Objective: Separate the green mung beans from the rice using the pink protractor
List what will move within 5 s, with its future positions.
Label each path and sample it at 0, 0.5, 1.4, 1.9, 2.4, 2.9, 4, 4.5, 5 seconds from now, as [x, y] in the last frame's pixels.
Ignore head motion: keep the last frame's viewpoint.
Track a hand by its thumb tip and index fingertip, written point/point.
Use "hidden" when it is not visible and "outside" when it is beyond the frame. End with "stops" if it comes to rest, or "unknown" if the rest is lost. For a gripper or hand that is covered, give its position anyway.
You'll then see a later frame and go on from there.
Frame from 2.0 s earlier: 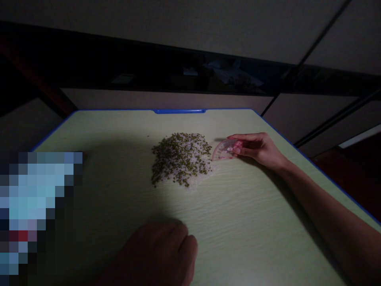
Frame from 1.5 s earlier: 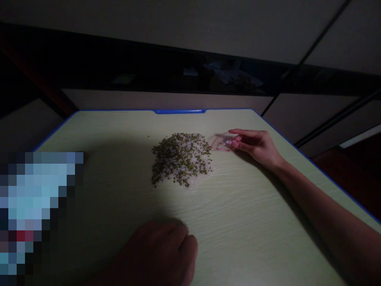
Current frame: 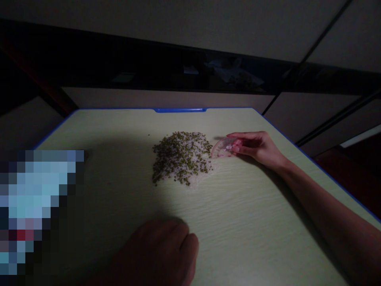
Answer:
pink transparent protractor: [224, 147] [225, 143] [223, 146] [225, 148] [224, 149] [224, 147] [222, 150] [227, 162] [229, 158]
right hand: [232, 150]/[227, 138] [232, 147]/[228, 134] [230, 148]/[226, 136] [232, 151]/[227, 139] [232, 152]/[226, 140] [232, 148]/[226, 137] [229, 152]/[222, 140] [236, 167]/[230, 152] [238, 162]/[234, 148]

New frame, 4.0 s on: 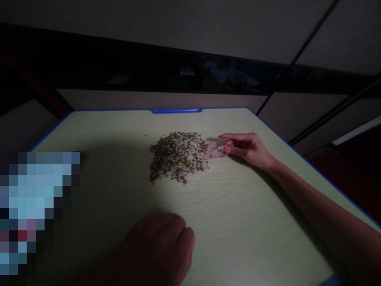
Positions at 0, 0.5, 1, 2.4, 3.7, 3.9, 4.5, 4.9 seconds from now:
pink transparent protractor: [217, 149] [222, 160] [224, 156] [225, 163] [225, 168] [226, 171] [226, 169] [225, 163]
right hand: [224, 150]/[217, 139] [230, 165]/[225, 150] [233, 160]/[228, 146] [234, 165]/[228, 151] [233, 168]/[226, 155] [235, 171]/[227, 157] [235, 171]/[227, 156] [234, 166]/[229, 151]

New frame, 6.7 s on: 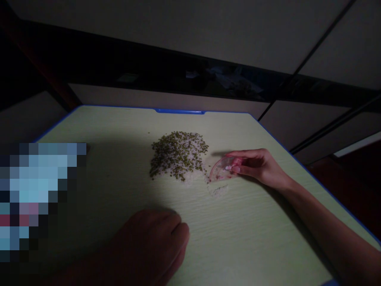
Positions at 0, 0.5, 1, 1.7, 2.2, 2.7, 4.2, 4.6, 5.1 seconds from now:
pink transparent protractor: [223, 168] [224, 161] [221, 165] [227, 175] [226, 168] [226, 168] [223, 170] [219, 175] [225, 163]
right hand: [232, 172]/[225, 157] [232, 165]/[226, 152] [230, 168]/[224, 154] [236, 176]/[228, 162] [235, 170]/[228, 156] [235, 170]/[228, 157] [232, 171]/[224, 158] [229, 175]/[220, 164] [233, 168]/[228, 155]

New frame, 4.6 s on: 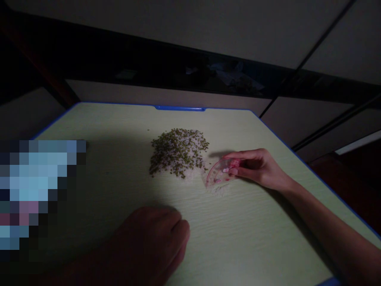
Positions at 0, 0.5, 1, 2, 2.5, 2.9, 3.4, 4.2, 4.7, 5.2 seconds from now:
pink transparent protractor: [220, 172] [226, 161] [225, 166] [222, 165] [220, 177] [216, 181] [214, 168] [215, 178] [213, 178] [216, 194]
small bunch of white rice grains: [220, 188] [220, 188] [220, 188] [220, 188] [219, 190] [217, 193] [217, 196] [217, 196] [217, 196] [219, 203]
right hand: [230, 172]/[221, 161] [234, 165]/[228, 152] [235, 167]/[227, 154] [230, 168]/[225, 154] [230, 176]/[222, 163] [226, 181]/[217, 167] [224, 170]/[218, 155] [224, 177]/[215, 165] [222, 177]/[214, 163] [223, 189]/[212, 177]

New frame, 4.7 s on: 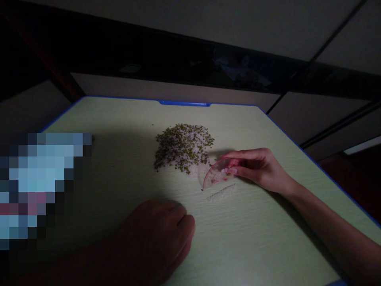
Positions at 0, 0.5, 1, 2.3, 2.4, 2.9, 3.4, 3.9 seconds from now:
pink transparent protractor: [218, 173] [221, 190] [213, 184] [230, 157] [231, 157] [231, 156] [235, 153] [234, 152]
small bunch of white rice grains: [221, 193] [224, 199] [228, 205] stops
right hand: [228, 173]/[220, 159] [229, 185]/[218, 173] [225, 185]/[214, 169] [237, 160]/[232, 149] [237, 160]/[232, 148] [237, 158]/[232, 147] [239, 156]/[236, 145] [239, 155]/[235, 144]

